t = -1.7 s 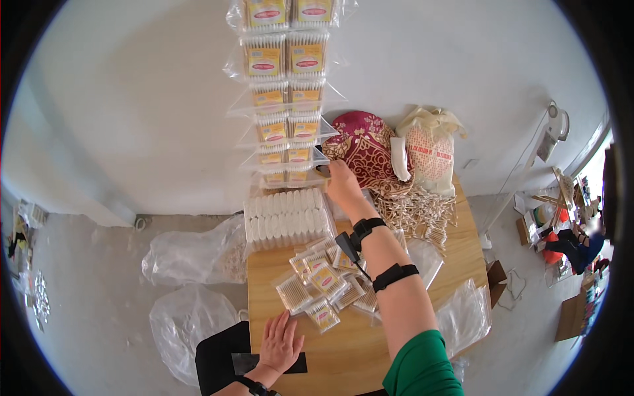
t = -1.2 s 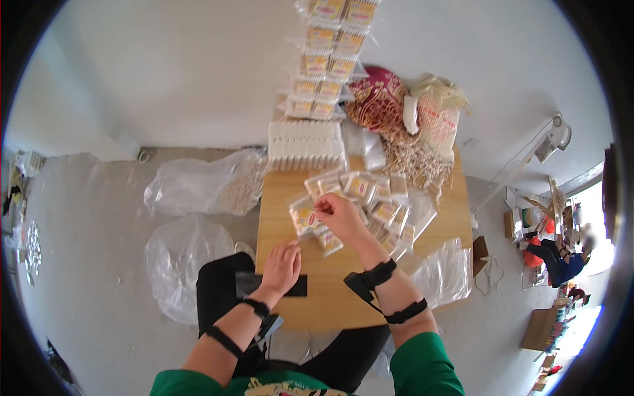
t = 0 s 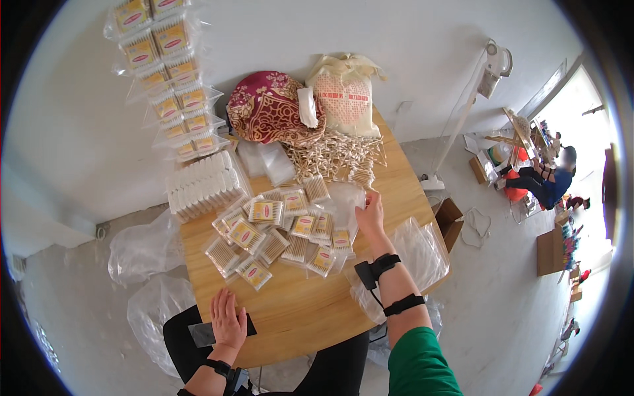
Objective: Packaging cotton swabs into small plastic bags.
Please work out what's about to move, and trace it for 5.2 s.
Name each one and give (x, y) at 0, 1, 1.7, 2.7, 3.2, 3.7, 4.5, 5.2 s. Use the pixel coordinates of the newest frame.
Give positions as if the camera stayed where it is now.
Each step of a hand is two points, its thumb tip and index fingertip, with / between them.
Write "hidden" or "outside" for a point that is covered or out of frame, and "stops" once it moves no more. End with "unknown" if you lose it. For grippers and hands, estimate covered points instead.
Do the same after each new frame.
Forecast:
handful of loose cotton swabs: hidden (363, 155) (365, 142) (282, 292) (275, 312) stops
left hand: (242, 311)/(231, 294) (242, 315)/(232, 299) (244, 313)/(234, 298) (246, 300)/(235, 286) (258, 325)/(251, 318) (251, 324)/(249, 320) (258, 334)/(258, 332) (258, 334)/(259, 327)
right hand: (355, 205)/(365, 196) (355, 173)/(347, 144) (361, 151)/(352, 139) (295, 287)/(284, 277) (309, 316)/(304, 307) (284, 332)/(283, 330) (309, 311)/(302, 307) (286, 331)/(285, 326)

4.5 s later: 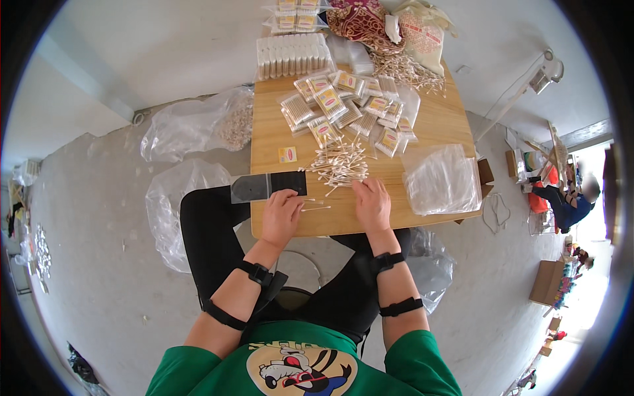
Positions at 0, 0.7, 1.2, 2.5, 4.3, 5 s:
left hand: (300, 205)/(301, 202) (301, 203)/(307, 193) (301, 204)/(305, 193) (295, 202)/(298, 190) (295, 199)/(304, 180) (298, 202)/(294, 185)
right hand: (358, 192)/(354, 185) (327, 211)/(329, 204) (333, 197)/(328, 190) (319, 196)/(319, 194) (325, 189)/(321, 182) (324, 188)/(323, 185)

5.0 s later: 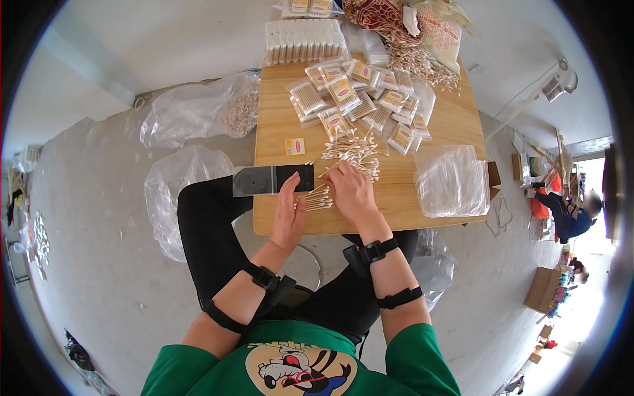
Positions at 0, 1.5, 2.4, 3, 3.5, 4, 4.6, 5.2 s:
left hand: (303, 197)/(300, 179) (304, 196)/(303, 179) (306, 196)/(307, 180) (306, 197)/(305, 180) (306, 194)/(304, 178) (303, 183)/(304, 168) (296, 185)/(299, 170) (294, 186)/(297, 168)
right hand: (332, 184)/(330, 180) (330, 194)/(333, 191) (335, 183)/(336, 180) (339, 179)/(345, 177) (343, 186)/(345, 184) (344, 185)/(344, 183) (332, 183)/(329, 171) (341, 183)/(330, 173)

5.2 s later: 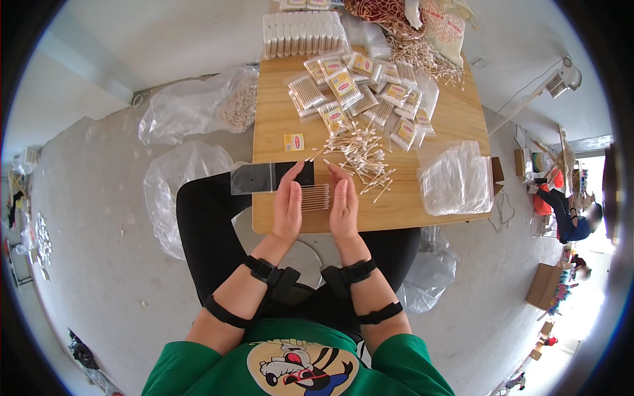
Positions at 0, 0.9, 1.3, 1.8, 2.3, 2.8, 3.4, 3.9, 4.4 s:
right hand: (341, 180)/(330, 169) (340, 198)/(334, 203) (340, 196)/(334, 199) (339, 194)/(333, 194) (337, 191)/(332, 190) (343, 175)/(347, 172) (327, 181)/(323, 178) (332, 195)/(331, 176) (320, 205)/(324, 180)

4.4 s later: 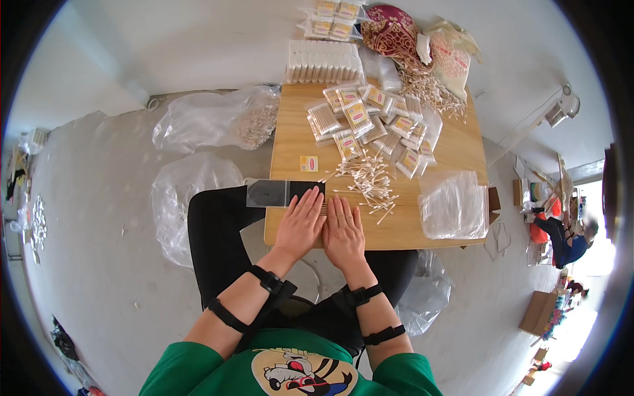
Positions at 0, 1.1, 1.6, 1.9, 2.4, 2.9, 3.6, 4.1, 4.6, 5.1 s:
small yellow label card: (309, 163) (309, 163) (309, 163) (309, 163) (309, 163) (309, 163) (310, 161) (309, 177) (308, 192) (300, 199)
aligned row of cotton swabs: (324, 208) (293, 194) (295, 194) (293, 193) (286, 197) stops
left hand: (319, 217)/(317, 194) (285, 201)/(279, 203) (283, 201)/(278, 203) (284, 201)/(278, 203) (277, 191)/(275, 189) (255, 182)/(267, 165) (257, 181)/(273, 163) (262, 179)/(278, 165) stops
right hand: (327, 225)/(333, 202) (302, 206)/(303, 180) (307, 199)/(302, 177) (307, 197)/(301, 175) (293, 208)/(297, 182) (284, 214)/(304, 183) (312, 166)/(315, 151) (316, 159)/(317, 157) (309, 190)/(316, 185) (306, 191)/(306, 189)

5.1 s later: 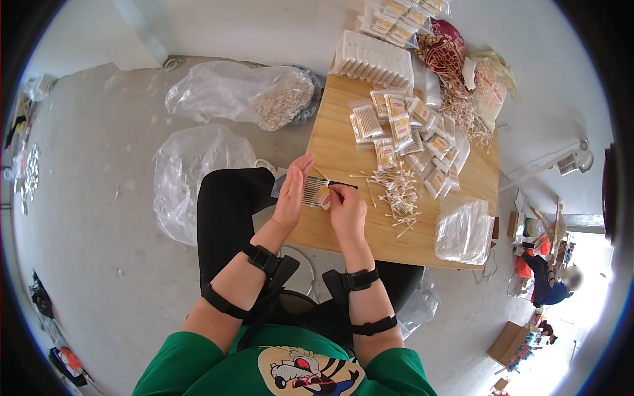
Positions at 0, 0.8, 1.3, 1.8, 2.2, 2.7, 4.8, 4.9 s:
small yellow label card: (323, 196) (310, 191) stops
left hand: (294, 167)/(308, 155) (276, 162)/(297, 148) (272, 161)/(289, 148) (272, 162)/(290, 150) (270, 164)/(289, 152) (266, 165)/(286, 154) (295, 185)/(287, 175) (295, 185)/(288, 175)
right hand: (332, 189)/(331, 187) (319, 186)/(322, 186) (322, 185)/(324, 182) (324, 168)/(326, 166) (330, 183)/(333, 170) (323, 187)/(332, 167) (326, 204)/(324, 188) (326, 203)/(325, 188)

